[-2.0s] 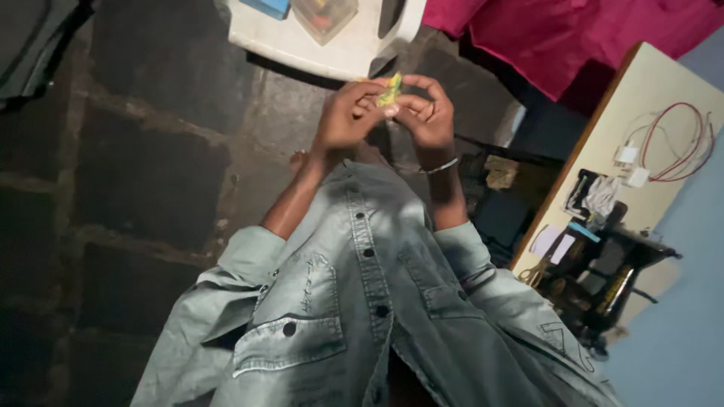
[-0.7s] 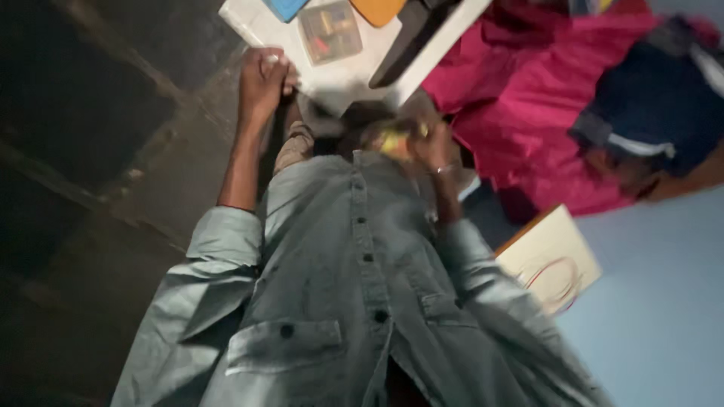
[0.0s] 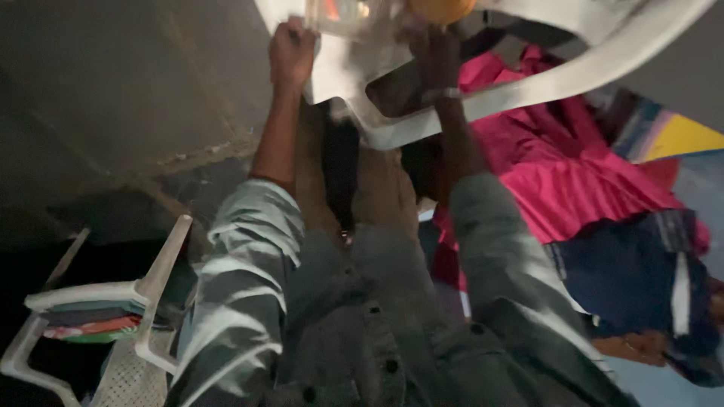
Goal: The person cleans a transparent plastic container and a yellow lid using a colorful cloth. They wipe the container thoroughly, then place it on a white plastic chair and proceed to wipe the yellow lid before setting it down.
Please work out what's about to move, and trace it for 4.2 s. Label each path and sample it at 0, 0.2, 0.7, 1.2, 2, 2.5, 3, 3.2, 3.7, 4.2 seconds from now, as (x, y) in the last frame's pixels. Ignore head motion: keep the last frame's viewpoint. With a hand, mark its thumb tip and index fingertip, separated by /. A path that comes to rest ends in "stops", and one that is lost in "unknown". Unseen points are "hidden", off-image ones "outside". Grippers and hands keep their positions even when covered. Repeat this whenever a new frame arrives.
colorful floral cloth: (399, 110) (421, 73) outside (316, 403) outside outside outside hidden outside outside
transparent plastic container of thread spools: (348, 14) (353, 9) outside (104, 180) outside outside outside outside hidden outside

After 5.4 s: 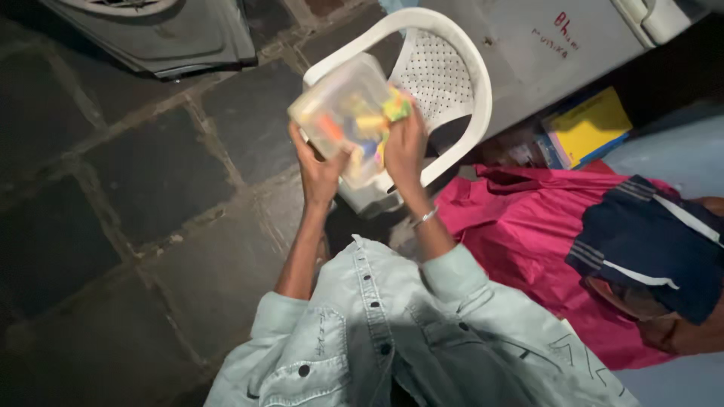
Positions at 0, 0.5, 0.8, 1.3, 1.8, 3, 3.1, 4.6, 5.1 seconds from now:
colorful floral cloth: (395, 111) (355, 116) (376, 95) (370, 133) (378, 123) (374, 133) (371, 128) (374, 135) (380, 145)
transparent plastic container of thread spools: (344, 119) (339, 134) (349, 137) (364, 161) (366, 144) (349, 175) (355, 157) (335, 123) (322, 124)
left hand: (354, 146)/(306, 110) (367, 159)/(321, 104) (374, 164)/(328, 110) (369, 164)/(346, 115) (363, 162)/(349, 123) (364, 164)/(340, 129) (368, 177)/(327, 121) (344, 157)/(296, 106) (327, 152)/(281, 98)
right hand: (398, 113)/(394, 93) (359, 125)/(350, 102) (370, 109)/(352, 97) (365, 122)/(368, 91) (365, 87)/(372, 106) (358, 152)/(349, 128) (389, 117)/(374, 105) (383, 142)/(391, 115) (379, 143)/(380, 116)

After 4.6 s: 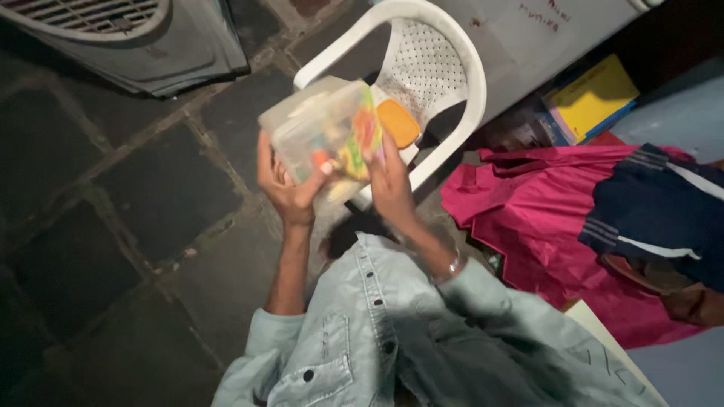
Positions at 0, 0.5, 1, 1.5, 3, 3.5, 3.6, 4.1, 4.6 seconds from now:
colorful floral cloth: (361, 141) (369, 150) (355, 139) (376, 118) (396, 229) (364, 134) (357, 126) (305, 95) (301, 119)
transparent plastic container of thread spools: (320, 133) (308, 136) (327, 127) (336, 144) (351, 171) (347, 170) (348, 169) (312, 171) (304, 176)
left hand: (331, 166)/(281, 120) (312, 164)/(264, 114) (324, 146)/(280, 114) (336, 168)/(279, 134) (380, 222)/(310, 136) (368, 226)/(304, 134) (360, 218)/(298, 132) (299, 199)/(308, 145) (290, 192)/(300, 149)
right hand: (370, 148)/(376, 120) (369, 149)/(367, 121) (361, 142)/(361, 84) (377, 109)/(379, 93) (367, 163)/(333, 102) (386, 140)/(328, 101) (393, 132)/(334, 104) (346, 148)/(326, 83) (336, 158)/(314, 98)

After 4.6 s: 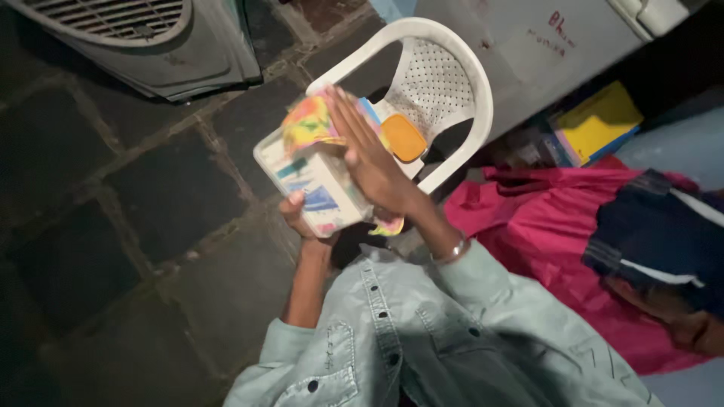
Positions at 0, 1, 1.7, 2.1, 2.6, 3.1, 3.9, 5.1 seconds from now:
colorful floral cloth: (315, 124) (299, 113) (380, 108) (393, 131) (405, 114) (407, 78) (364, 100) hidden
transparent plastic container of thread spools: (312, 181) (354, 191) (335, 153) (327, 145) (348, 130) (365, 162) (340, 155) (368, 161)
left hand: (298, 196)/(309, 154) (327, 163)/(311, 133) (337, 179)/(336, 149) (337, 166)/(330, 142) (323, 161)/(302, 129) (345, 174)/(327, 118) (341, 158)/(294, 118) (385, 199)/(409, 185)
right hand: (347, 164)/(328, 105) (315, 195)/(308, 116) (409, 123)/(368, 110) (412, 133)/(360, 126) (413, 138)/(410, 115) (422, 142)/(410, 107) (353, 176)/(357, 116) (422, 122)/(388, 127)

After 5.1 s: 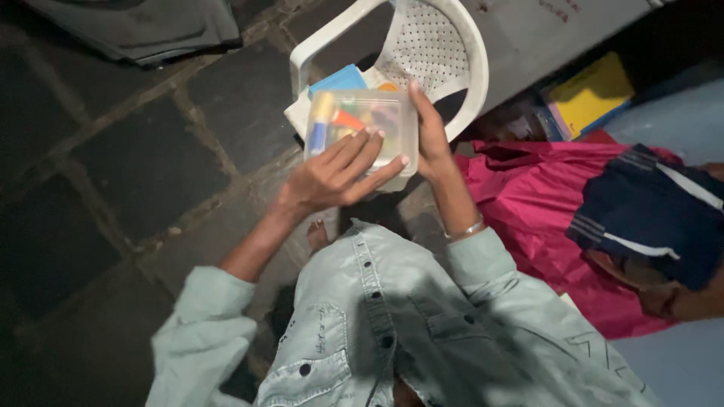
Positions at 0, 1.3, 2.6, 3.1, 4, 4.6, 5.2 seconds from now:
colorful floral cloth: hidden (427, 82) (340, 100) (352, 114) (343, 124) (339, 136) (366, 127)
transparent plastic container of thread spools: (360, 131) (354, 142) (341, 160) (355, 171) (335, 117) (336, 121) (315, 116)
left hand: (379, 172)/(404, 157) (357, 163)/(306, 100) (360, 173)/(291, 117) (309, 149)/(301, 123) (262, 154)/(292, 122) (272, 148)/(291, 133) (274, 159)/(265, 139)
right hand: (417, 88)/(380, 94) (453, 76)/(430, 61) (344, 133)/(328, 104) (321, 150)/(300, 120) (317, 214)/(299, 167) (326, 223)/(301, 177) (345, 181)/(372, 129)

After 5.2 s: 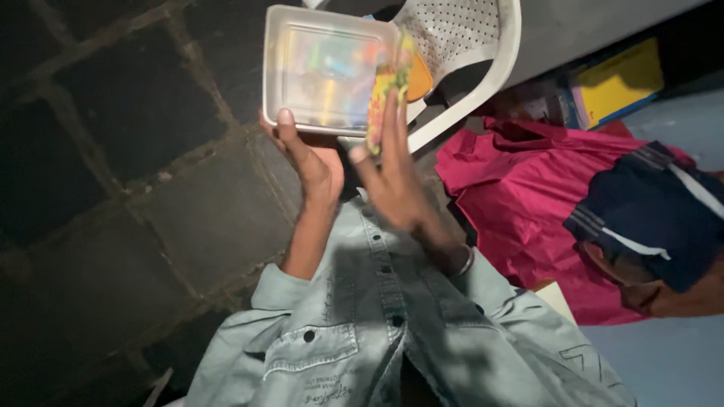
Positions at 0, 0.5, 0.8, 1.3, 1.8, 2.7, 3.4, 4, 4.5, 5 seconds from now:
colorful floral cloth: (388, 93) (386, 44) (390, 82) (381, 72) (404, 98) (364, 125) (413, 84) (442, 93) (359, 135) (427, 122)
transparent plastic container of thread spools: (330, 72) (348, 92) (325, 97) (357, 146) (360, 156) (369, 175) (373, 154) (326, 137) (341, 139) (387, 172)
left hand: (281, 117)/(272, 93) (295, 125)/(285, 90) (275, 110)/(302, 83) (327, 129)/(323, 95) (338, 148)/(330, 96) (392, 200)/(337, 57) (391, 191)/(375, 112) (270, 115)/(301, 88) (303, 122)/(308, 99) (365, 172)/(378, 143)
right hand: (358, 151)/(394, 96) (392, 82)/(395, 41) (392, 131)/(392, 83) (375, 139)/(381, 68) (407, 153)/(408, 96) (406, 182)/(364, 144) (391, 127)/(398, 103) (435, 140)/(458, 94) (370, 170)/(373, 127) (440, 169)/(402, 150)

